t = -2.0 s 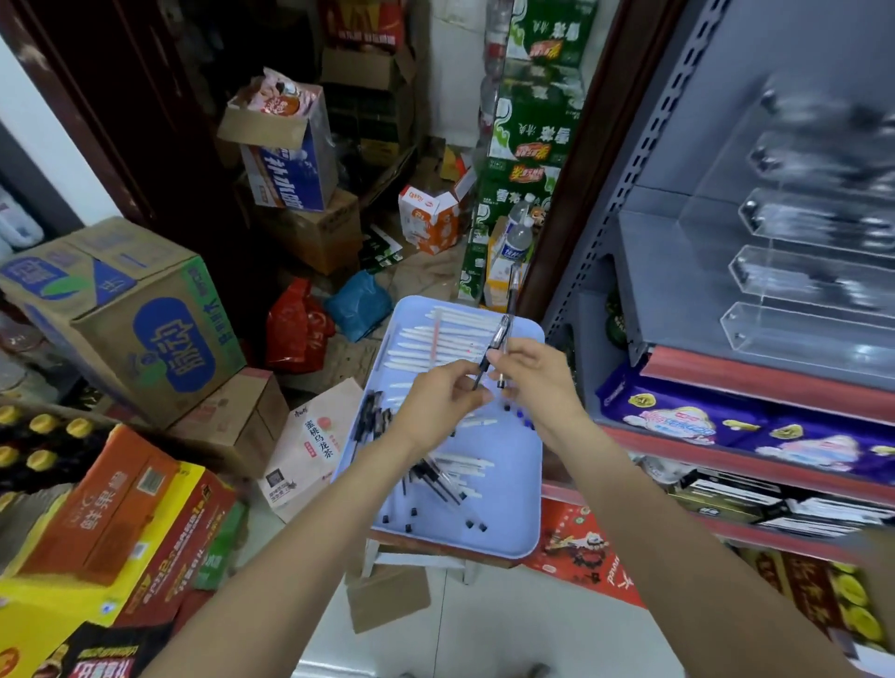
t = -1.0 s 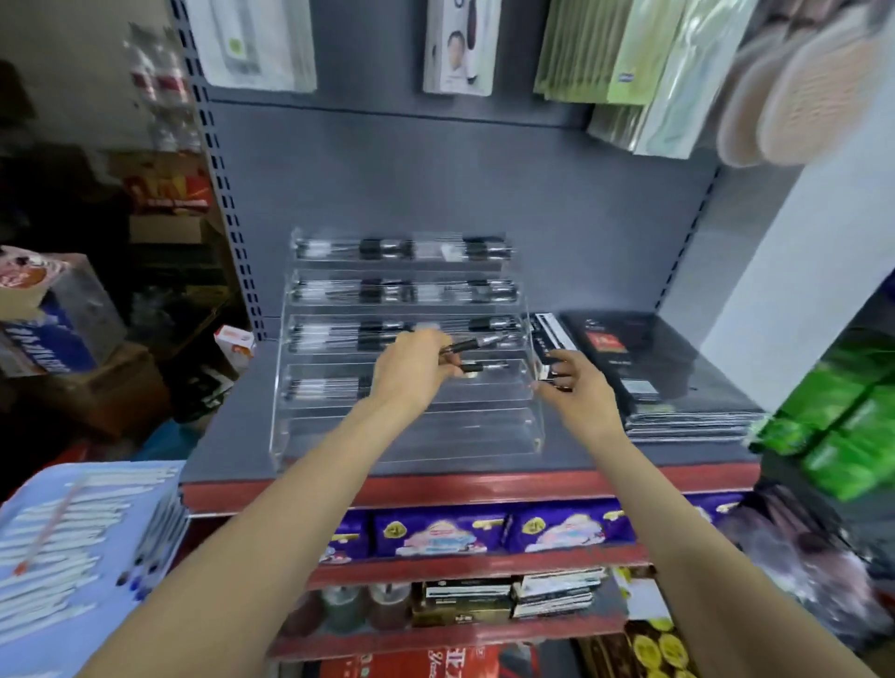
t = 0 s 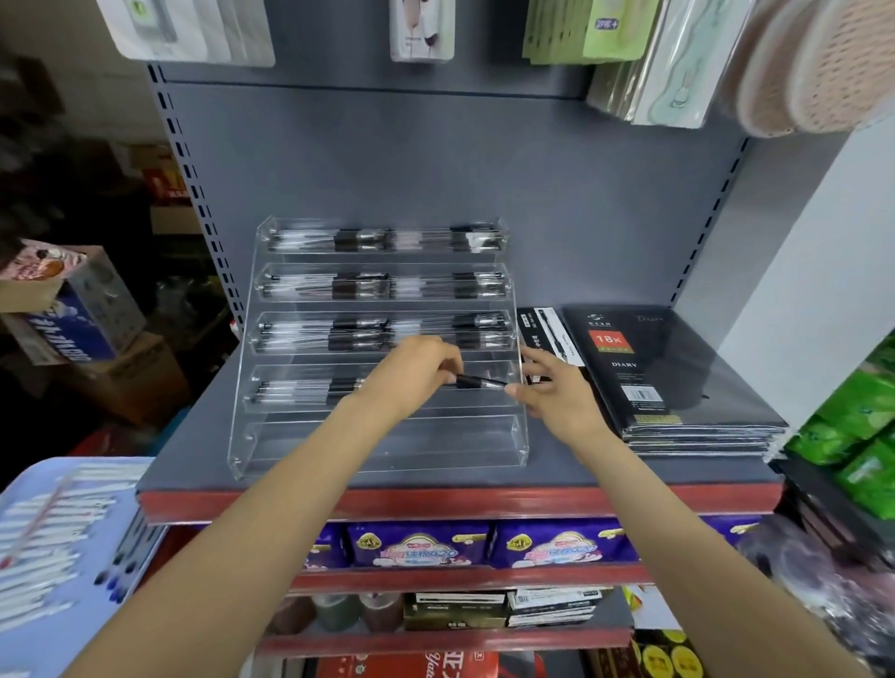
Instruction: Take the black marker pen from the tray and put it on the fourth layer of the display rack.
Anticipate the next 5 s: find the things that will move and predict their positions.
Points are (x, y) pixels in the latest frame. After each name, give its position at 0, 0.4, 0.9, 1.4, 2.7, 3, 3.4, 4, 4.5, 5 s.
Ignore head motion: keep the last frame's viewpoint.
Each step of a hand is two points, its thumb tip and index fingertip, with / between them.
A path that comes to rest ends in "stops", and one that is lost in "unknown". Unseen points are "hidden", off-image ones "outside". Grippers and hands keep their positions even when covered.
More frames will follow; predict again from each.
black marker pen: hidden hidden hidden hidden outside (3, 462) (337, 376) (424, 360) (447, 356) (461, 382)
black marker pen: hidden hidden hidden hidden outside (33, 492) (387, 384) (457, 380) (459, 382) hidden
left hand: (451, 374)/(457, 372) (443, 369)/(452, 367) (329, 377)/(335, 362) outside outside (42, 468)/(30, 488) (373, 383)/(365, 388) (460, 370)/(454, 366) (456, 359)/(465, 332) (480, 384)/(482, 379)
right hand: (505, 383)/(518, 341) (505, 385)/(514, 350) (387, 384)/(384, 364) outside outside (59, 533)/(77, 518) (475, 383)/(487, 366) (505, 384)/(510, 350) stops

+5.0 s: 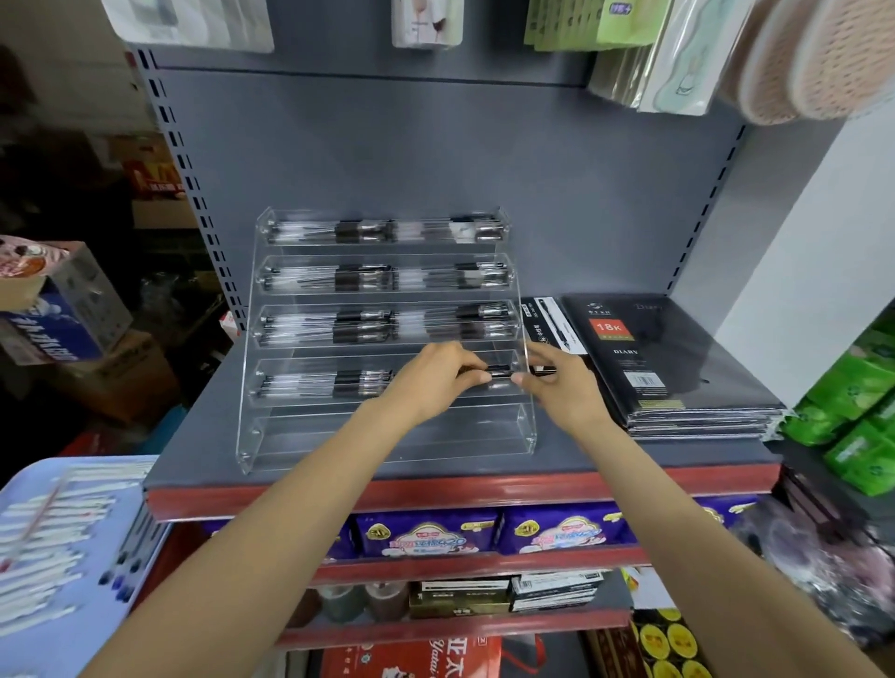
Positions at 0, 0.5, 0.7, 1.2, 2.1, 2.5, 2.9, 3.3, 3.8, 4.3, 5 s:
black marker pen: hidden hidden outside outside outside outside outside (155, 433) (325, 359) (335, 372) (336, 370)
black marker pen: hidden hidden hidden hidden outside outside outside (73, 420) (227, 345) (260, 353) (240, 348)
left hand: (488, 373)/(489, 368) (426, 375)/(436, 363) (327, 396)/(339, 385) outside outside outside outside (65, 433)/(79, 435) (215, 360)/(228, 346) (246, 364)/(255, 349) (247, 350)/(255, 322)
right hand: (512, 371)/(519, 336) (506, 368)/(513, 341) (396, 395)/(393, 377) outside outside outside outside (144, 434)/(186, 372) (341, 354)/(344, 346) (351, 363)/(353, 354) (365, 362)/(362, 359)

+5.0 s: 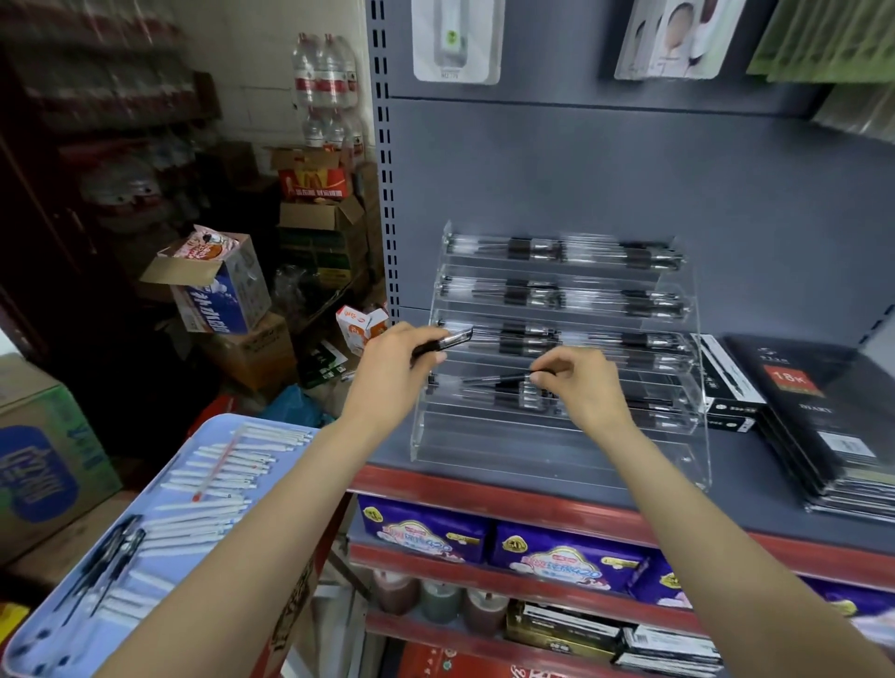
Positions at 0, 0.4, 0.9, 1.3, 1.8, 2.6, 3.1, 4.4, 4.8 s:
black marker pen: (434, 347) (425, 351) (474, 364) (493, 378) (479, 377) hidden hidden hidden hidden
black marker pen: hidden hidden hidden hidden hidden (82, 574) (105, 560) (400, 415) (552, 360)
black marker pen: hidden hidden hidden hidden hidden (63, 564) (84, 553) (390, 424) (429, 374)
black marker pen: hidden hidden hidden hidden hidden (70, 564) (93, 557) (371, 400) (401, 367)
left hand: (441, 350)/(448, 325) (435, 355)/(439, 335) (484, 374)/(474, 348) (427, 377)/(416, 331) (419, 376)/(426, 346) (24, 601)/(56, 577) (60, 589)/(60, 581) (365, 436)/(352, 429) (397, 389)/(391, 390)
right hand: (532, 376)/(530, 373) (530, 382)/(528, 383) (507, 361)/(501, 356) (542, 384)/(536, 383) (497, 379)/(494, 372) (94, 578)/(121, 548) (89, 582)/(135, 551) (432, 403)/(435, 399) (567, 359)/(572, 358)

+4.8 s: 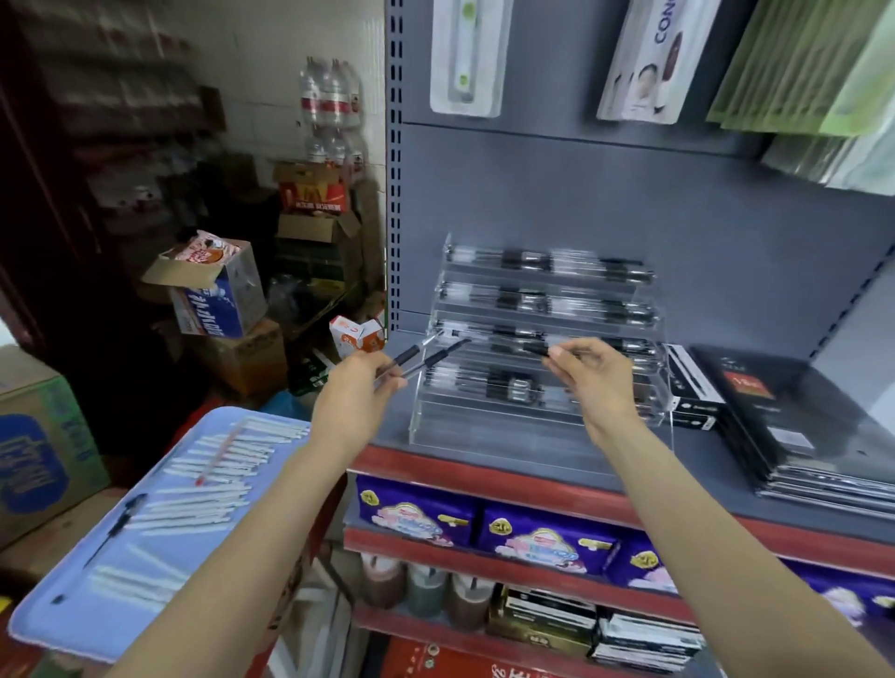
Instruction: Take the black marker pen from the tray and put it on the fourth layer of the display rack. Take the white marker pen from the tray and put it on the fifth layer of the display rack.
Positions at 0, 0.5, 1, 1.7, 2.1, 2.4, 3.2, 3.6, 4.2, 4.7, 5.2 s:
black marker pen: (538, 351) (491, 378) hidden hidden hidden hidden hidden hidden hidden hidden hidden
black marker pen: (431, 361) (439, 348) (543, 366) (612, 391) hidden hidden hidden hidden hidden hidden hidden
black marker pen: (406, 355) (410, 347) (515, 358) (591, 371) (602, 387) (604, 391) hidden hidden hidden hidden hidden
black marker pen: (118, 527) (118, 527) (118, 527) (118, 527) (118, 527) (118, 527) (118, 527) (118, 527) (118, 502) (158, 464) (188, 466)
translucent white marker pen: hidden hidden hidden hidden hidden hidden hidden hidden (288, 474) (288, 474) (220, 464)
left hand: (402, 374)/(397, 375) (410, 364)/(405, 360) (514, 372)/(512, 375) (589, 381)/(581, 377) (596, 384)/(608, 365) (591, 386)/(604, 372) (356, 391)/(360, 388) (75, 517)/(79, 526) (98, 517)/(93, 523) (130, 491)/(137, 490) (183, 484)/(175, 502)
right hand: (551, 352)/(556, 350) (514, 376)/(515, 379) (585, 362)/(577, 350) (665, 389)/(665, 365) (664, 388)/(664, 361) (664, 389)/(664, 361) (406, 391)/(394, 381) (170, 514)/(186, 481) (188, 534)/(203, 506) (204, 508)/(222, 480) (287, 485)/(301, 465)

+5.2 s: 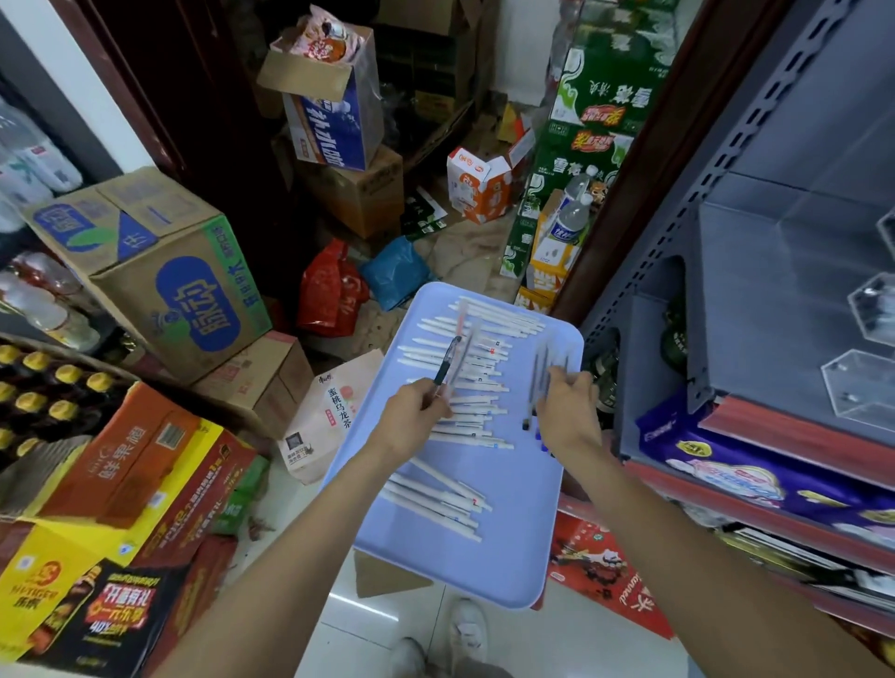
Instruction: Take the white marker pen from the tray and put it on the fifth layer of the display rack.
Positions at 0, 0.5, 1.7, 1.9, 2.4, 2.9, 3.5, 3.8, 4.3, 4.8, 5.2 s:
black marker pen: (443, 369) (448, 354) outside outside outside outside outside outside hidden hidden hidden
translucent white marker pen: (456, 361) (466, 335) outside outside outside outside outside hidden hidden hidden hidden
translucent white marker pen: (548, 380) (513, 339) outside outside outside hidden hidden hidden hidden hidden hidden
left hand: (446, 393)/(440, 412) (453, 368)/(467, 381) outside outside outside outside outside outside outside (529, 406)/(531, 396) (517, 392)/(512, 391)
right hand: (549, 401)/(554, 375) (550, 370)/(536, 371) outside outside outside outside outside outside outside (598, 426)/(574, 394) (564, 407)/(568, 382)

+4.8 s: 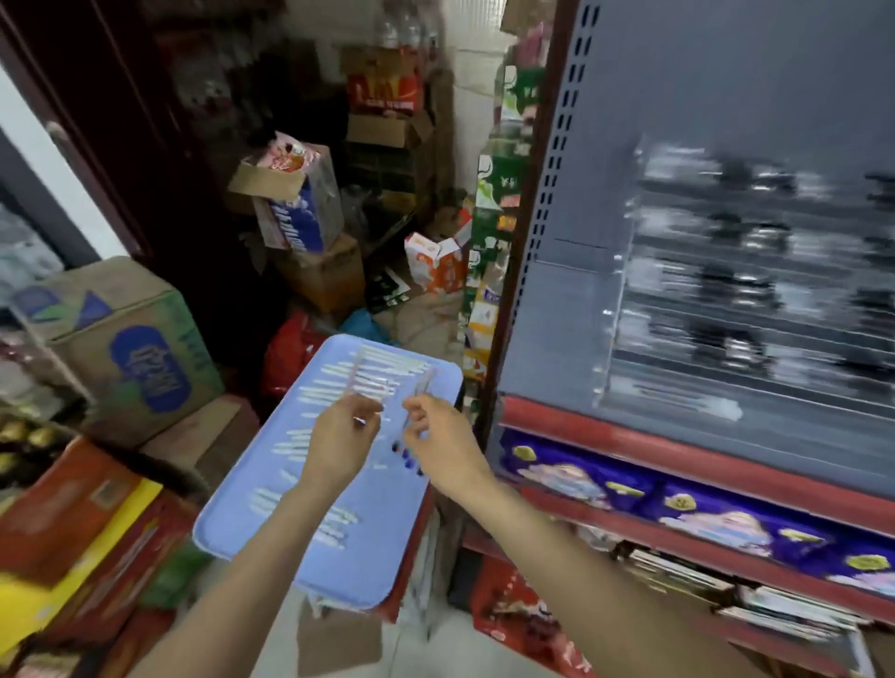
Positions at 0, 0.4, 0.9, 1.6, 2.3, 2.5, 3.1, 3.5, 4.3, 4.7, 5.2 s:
translucent white marker pen: hidden (415, 407) (425, 414) (443, 332) (704, 400) (692, 407) (697, 420) hidden hidden hidden hidden
translucent white marker pen: hidden (408, 403) (417, 406) (422, 351) (690, 367) (690, 370) (709, 404) (676, 399) hidden hidden hidden
translucent pen with blue tip: hidden hidden hidden hidden hidden hidden hidden hidden (412, 423) (415, 423) (410, 402)
left hand: (371, 418)/(378, 411) (392, 418)/(391, 418) (406, 415)/(403, 408) (410, 361)/(413, 368) (665, 374)/(664, 364) (664, 375)/(666, 366) (662, 368)/(660, 328) (612, 385)/(605, 356) (383, 429)/(392, 420) (407, 429)/(398, 436) (409, 428)/(409, 438)
right hand: (414, 426)/(403, 403) (431, 428)/(440, 409) (431, 429)/(443, 404) (459, 311)/(463, 298) (755, 402)/(747, 401) (737, 406)/(727, 408) (767, 406)/(755, 398) (718, 400)/(699, 386) (432, 435)/(439, 407) (432, 424)/(442, 427) (419, 417)/(417, 428)

